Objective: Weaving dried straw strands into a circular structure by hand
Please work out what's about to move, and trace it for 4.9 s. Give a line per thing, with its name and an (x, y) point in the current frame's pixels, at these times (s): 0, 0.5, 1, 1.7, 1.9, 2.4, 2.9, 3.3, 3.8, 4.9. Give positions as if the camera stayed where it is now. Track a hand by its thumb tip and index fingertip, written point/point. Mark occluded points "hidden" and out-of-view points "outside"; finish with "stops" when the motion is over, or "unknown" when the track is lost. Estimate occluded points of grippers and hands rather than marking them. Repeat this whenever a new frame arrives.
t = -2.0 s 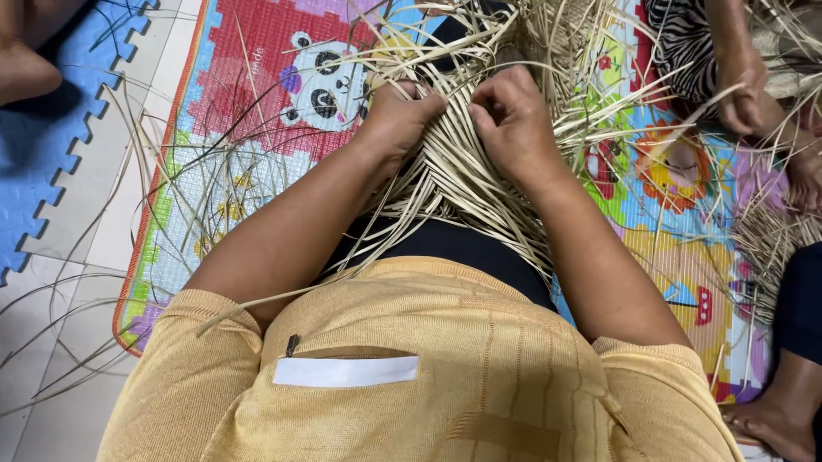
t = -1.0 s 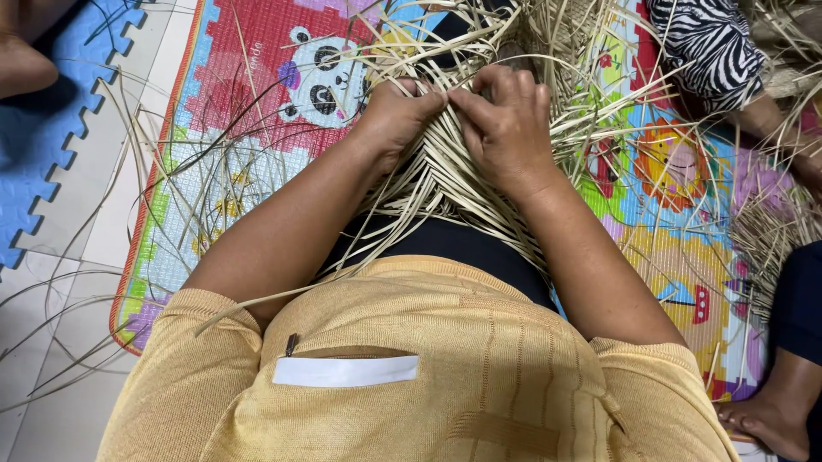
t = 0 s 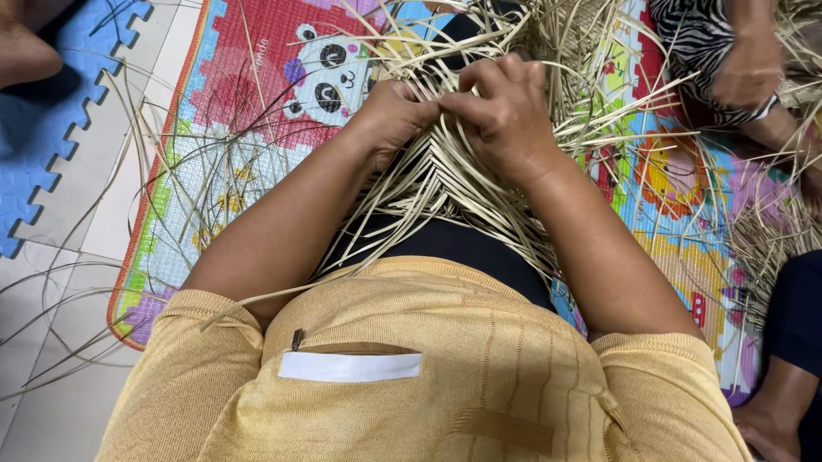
left hand: (440, 108)/(433, 110) (443, 111)/(438, 123) (444, 112)/(444, 107) (437, 114)/(434, 115) (442, 112)/(437, 106) (444, 101)/(445, 114) (436, 108)/(439, 121) (441, 102)/(437, 110) (439, 107)/(439, 98) (430, 121)/(428, 127)
right hand: (446, 107)/(443, 103) (448, 102)/(439, 97) (454, 116)/(451, 112) (436, 95)/(437, 91) (451, 101)/(442, 90) (452, 109)/(449, 104) (438, 85)/(440, 87) (468, 101)/(471, 90) (471, 135)/(442, 119) (465, 158)/(468, 155)

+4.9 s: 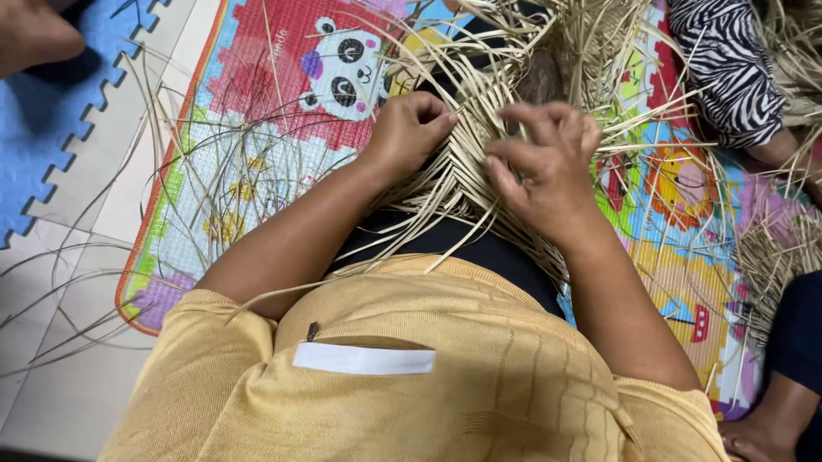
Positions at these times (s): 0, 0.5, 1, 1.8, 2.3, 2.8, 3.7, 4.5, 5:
left hand: (452, 121)/(449, 127) (451, 120)/(453, 125) (450, 119)/(451, 123) (454, 123)/(457, 128) (454, 118)/(454, 126) (454, 116)/(456, 117) (453, 122)/(454, 111) outside (439, 113)/(433, 114)
right hand: (486, 160)/(488, 157) (482, 142)/(493, 123) (478, 131)/(489, 115) (462, 115)/(461, 110) (475, 136)/(459, 132) (466, 84)/(454, 78) (455, 69)/(448, 68) (471, 208)/(472, 198) (485, 145)/(493, 135)

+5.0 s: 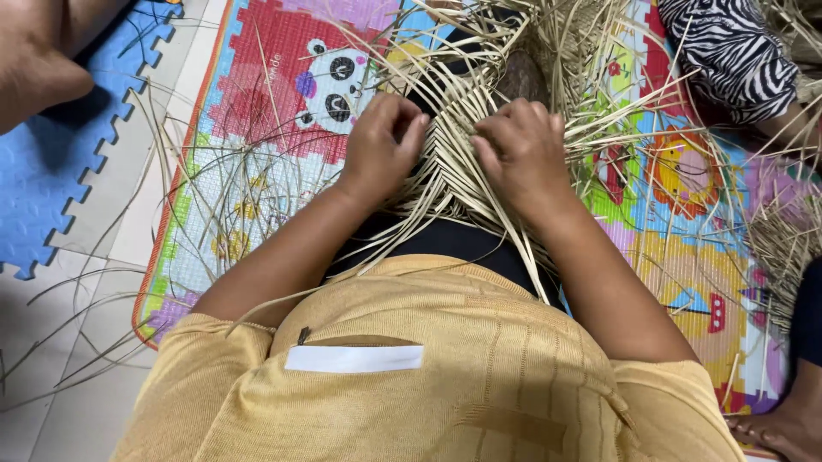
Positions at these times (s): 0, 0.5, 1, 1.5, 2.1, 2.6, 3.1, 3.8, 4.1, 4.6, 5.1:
thin straw strand: hidden hidden hidden hidden hidden (545, 168) (542, 197) (549, 172) (544, 170) (551, 210) (538, 196)
left hand: (424, 121)/(419, 122) (454, 165)/(450, 158) (448, 166)/(443, 165) (439, 167)/(435, 166) (476, 169)/(492, 140) (481, 159)/(480, 151) (514, 198)/(511, 189) (474, 174)/(467, 175) (476, 172)/(472, 171) (483, 192)/(482, 200) (524, 218)/(529, 184)
right hand: (475, 146)/(481, 136) (468, 130)/(477, 126) (488, 146)/(490, 135) (483, 157)/(493, 150) (494, 191)/(495, 172) (594, 182)/(584, 178) (566, 197)/(556, 195) (626, 180)/(614, 179) (613, 180)/(601, 173) (637, 182)/(630, 186) (546, 217)/(552, 180)

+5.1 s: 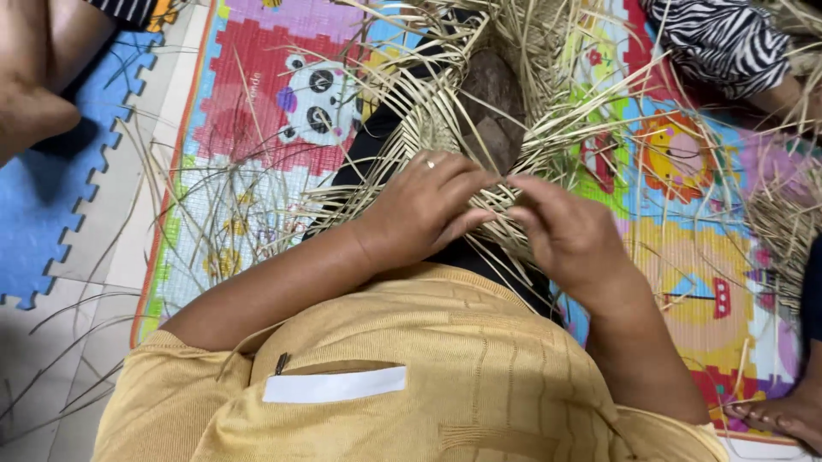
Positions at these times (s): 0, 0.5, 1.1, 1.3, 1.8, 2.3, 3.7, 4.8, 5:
partly woven straw basket: (473, 128) (462, 134) (460, 130) (462, 129) (463, 123) (461, 108) (462, 116) stops
thin straw strand: (503, 190) (413, 137) (212, 264) hidden hidden hidden hidden hidden hidden
left hand: (491, 214)/(492, 179) (244, 137)/(248, 155) (193, 262)/(194, 269) (188, 256)/(163, 241) (423, 166)/(423, 109) (398, 135)/(387, 129) (444, 77)/(401, 76) (443, 81)/(417, 84) (442, 86)/(403, 70)
right hand: (516, 210)/(515, 172) (577, 144)/(575, 144) (491, 122)/(501, 92) (468, 149)/(479, 121) (465, 158)/(463, 146) (449, 194)/(463, 139) (493, 204)/(461, 167) (494, 203)/(466, 168) (494, 202)/(468, 170)

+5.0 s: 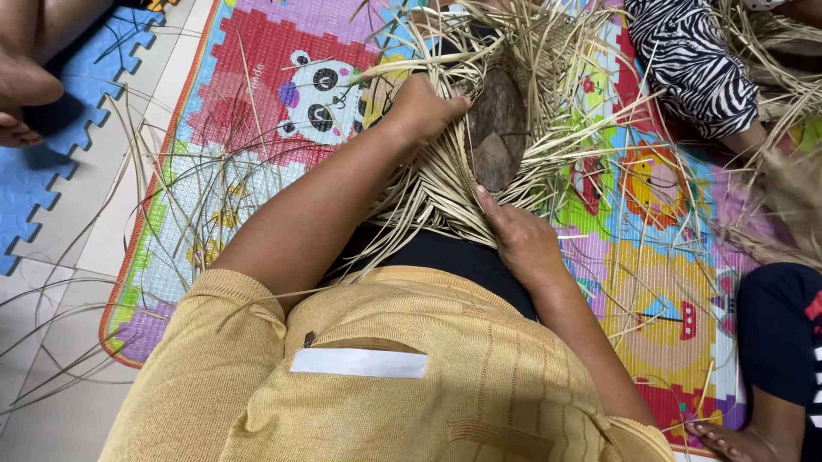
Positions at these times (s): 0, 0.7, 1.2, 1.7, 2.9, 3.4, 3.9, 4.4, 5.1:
left hand: (465, 108)/(426, 87) (465, 114)/(421, 97) (467, 119)/(436, 98) (468, 118)/(437, 113) (465, 112)/(458, 97) (467, 104)/(448, 105) (467, 110)/(441, 95) (462, 105)/(425, 85) (464, 101)/(451, 100)
right hand: (496, 224)/(479, 190) (516, 130)/(500, 117) (487, 93)/(486, 83) (506, 76)/(504, 80) (504, 71)/(514, 19) (489, 100)/(480, 88) (475, 97)/(471, 94) (479, 81)/(474, 81) (519, 35)/(516, 35)

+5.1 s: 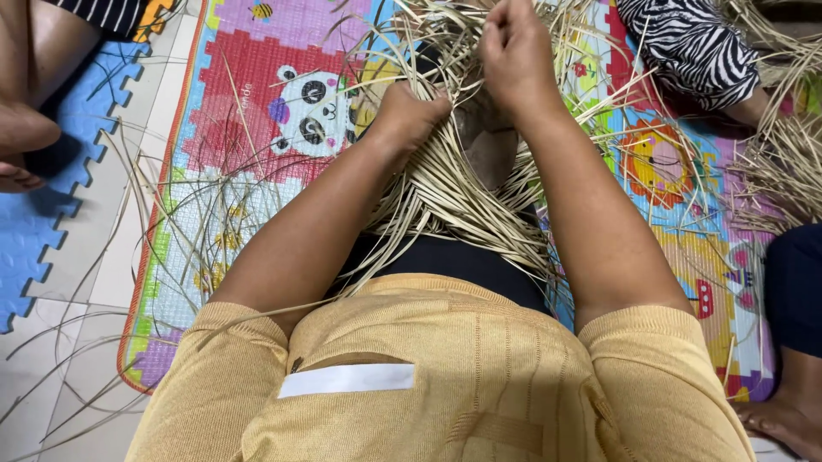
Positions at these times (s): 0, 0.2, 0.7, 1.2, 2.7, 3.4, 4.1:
partly woven straw basket: (473, 144) (470, 143) (468, 142) (464, 143) (465, 145) (485, 155) (491, 153)
left hand: (445, 103)/(433, 102) (444, 100)/(433, 96) (445, 106)/(437, 100) (446, 105)/(443, 105) (432, 110)/(404, 90) (427, 120)/(427, 130) (423, 149)/(412, 160)
right hand: (492, 33)/(490, 33) (492, 33)/(501, 17) (460, 98)/(454, 93) (454, 100)/(447, 93) (428, 112)/(425, 116) (348, 254)/(352, 243) (345, 263)/(346, 256)

